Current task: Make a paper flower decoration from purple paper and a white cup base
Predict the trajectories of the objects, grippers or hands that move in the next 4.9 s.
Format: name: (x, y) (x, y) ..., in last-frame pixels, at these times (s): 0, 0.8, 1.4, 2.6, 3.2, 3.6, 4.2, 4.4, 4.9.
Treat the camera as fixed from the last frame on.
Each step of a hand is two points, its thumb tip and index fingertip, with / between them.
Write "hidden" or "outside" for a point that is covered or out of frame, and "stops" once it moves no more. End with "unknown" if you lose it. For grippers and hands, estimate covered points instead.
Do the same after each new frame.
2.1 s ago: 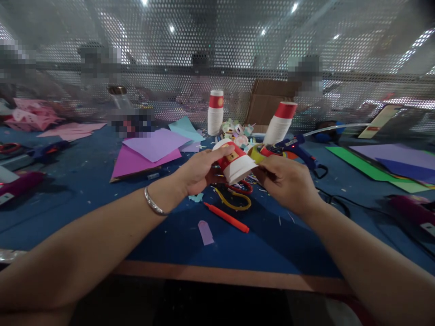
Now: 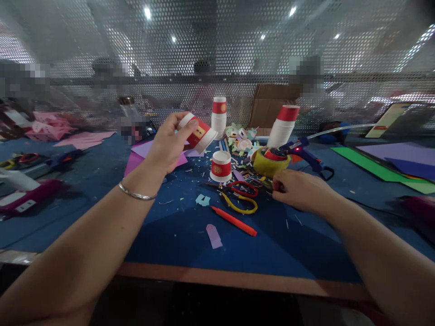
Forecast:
red and white paper cup: (198, 132) (226, 181) (238, 186) (237, 171) (240, 159) (240, 160) (236, 150) stops
small dark thread snips: (268, 184) (246, 163) (246, 158) (260, 151) (250, 168) (242, 180) (238, 176) (238, 174) (239, 172)
left hand: (201, 122)/(194, 120) (235, 171)/(230, 153) (242, 179)/(235, 152) (236, 185)/(229, 159) (236, 166)/(231, 152) (235, 167)/(232, 154) (238, 172)/(224, 146) (239, 171)/(221, 145) (237, 170)/(220, 148)
right hand: (276, 191)/(279, 194) (249, 165)/(252, 169) (243, 163)/(248, 173) (258, 154)/(257, 167) (253, 164)/(251, 182) (246, 172)/(241, 183) (243, 176)/(241, 188) (242, 175)/(247, 191) (246, 175)/(247, 190)

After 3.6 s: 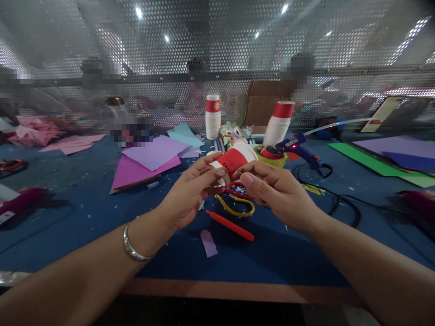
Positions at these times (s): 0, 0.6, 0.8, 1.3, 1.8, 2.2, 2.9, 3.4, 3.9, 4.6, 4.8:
red and white paper cup: (233, 161) (228, 151) (226, 148) (226, 148) (239, 156) (227, 147) (229, 149) (239, 157) (240, 159) (242, 156) (242, 154)
small dark thread snips: (236, 184) (231, 179) (231, 178) (232, 175) (237, 170) (235, 171) (236, 174) (247, 182) (243, 179) stops
left hand: (228, 169)/(225, 155) (231, 175)/(216, 147) (231, 173)/(212, 146) (230, 172)/(211, 149) (238, 181)/(224, 154) (229, 169)/(210, 147) (231, 176)/(212, 148) (239, 184)/(222, 155) (239, 188)/(226, 158) (234, 173)/(223, 159) (238, 177)/(216, 167)
right hand: (239, 175)/(235, 186) (236, 180)/(235, 192) (235, 179)/(242, 196) (239, 178)/(241, 194) (242, 169)/(240, 196) (240, 171)/(250, 193) (238, 176)/(245, 195) (244, 165)/(244, 192) (240, 170)/(241, 194) (240, 171)/(242, 196) (244, 173)/(242, 198)

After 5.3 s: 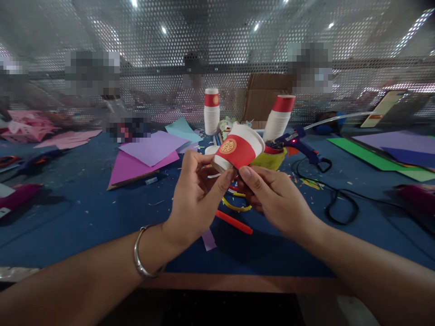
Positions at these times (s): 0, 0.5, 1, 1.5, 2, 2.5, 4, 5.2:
left hand: (235, 172)/(217, 166) (233, 179)/(222, 160) (234, 168)/(217, 163) (236, 171)/(217, 163) (238, 183)/(224, 164) (235, 170)/(218, 157) (240, 174)/(221, 147) (232, 165)/(220, 150)

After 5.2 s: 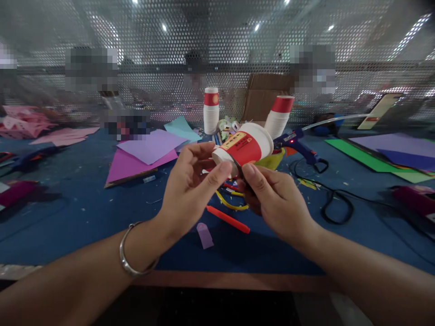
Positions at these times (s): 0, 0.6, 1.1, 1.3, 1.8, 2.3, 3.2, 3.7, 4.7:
left hand: (231, 164)/(218, 149) (235, 175)/(224, 158) (232, 184)/(227, 157) (233, 171)/(215, 145) (235, 170)/(223, 161) (237, 184)/(224, 156) (234, 171)/(217, 157) (238, 179)/(221, 160) (235, 168)/(223, 158)

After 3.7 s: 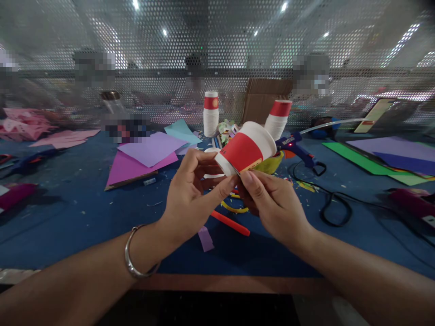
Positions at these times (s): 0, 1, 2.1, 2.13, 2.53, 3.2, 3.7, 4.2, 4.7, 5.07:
left hand: (239, 181)/(222, 163) (235, 171)/(223, 161) (240, 183)/(221, 168) (240, 183)/(221, 168) (235, 171)/(219, 163) (231, 179)/(217, 167) (230, 175)/(219, 168) (229, 171)/(216, 166) (230, 173)/(216, 162) (233, 175)/(215, 155)

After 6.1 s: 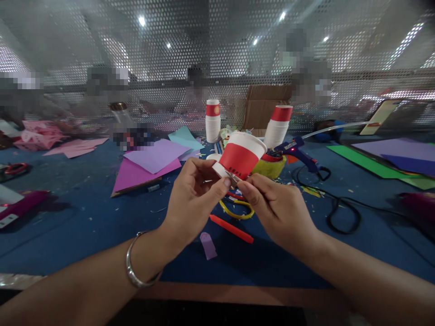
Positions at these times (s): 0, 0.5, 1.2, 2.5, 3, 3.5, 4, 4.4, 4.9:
red and white paper cup: (241, 158) (263, 172) stops
white paper cup base: hidden (219, 170) (221, 172) (223, 175) (222, 173) (223, 174) stops
left hand: (231, 179)/(216, 170) (227, 176)/(214, 165) (234, 181)/(216, 170) (235, 186)/(219, 171) (235, 184)/(218, 164) (230, 182)/(220, 163) (231, 185)/(219, 169) (229, 185)/(220, 171) (231, 189)/(217, 170)
right hand: (238, 187)/(249, 204) (237, 185)/(249, 203) (239, 186)/(253, 206) (239, 187)/(255, 208) (239, 187)/(257, 209) (236, 189)/(247, 204) (234, 192)/(248, 206) (235, 190)/(246, 205) (236, 191)/(248, 209)

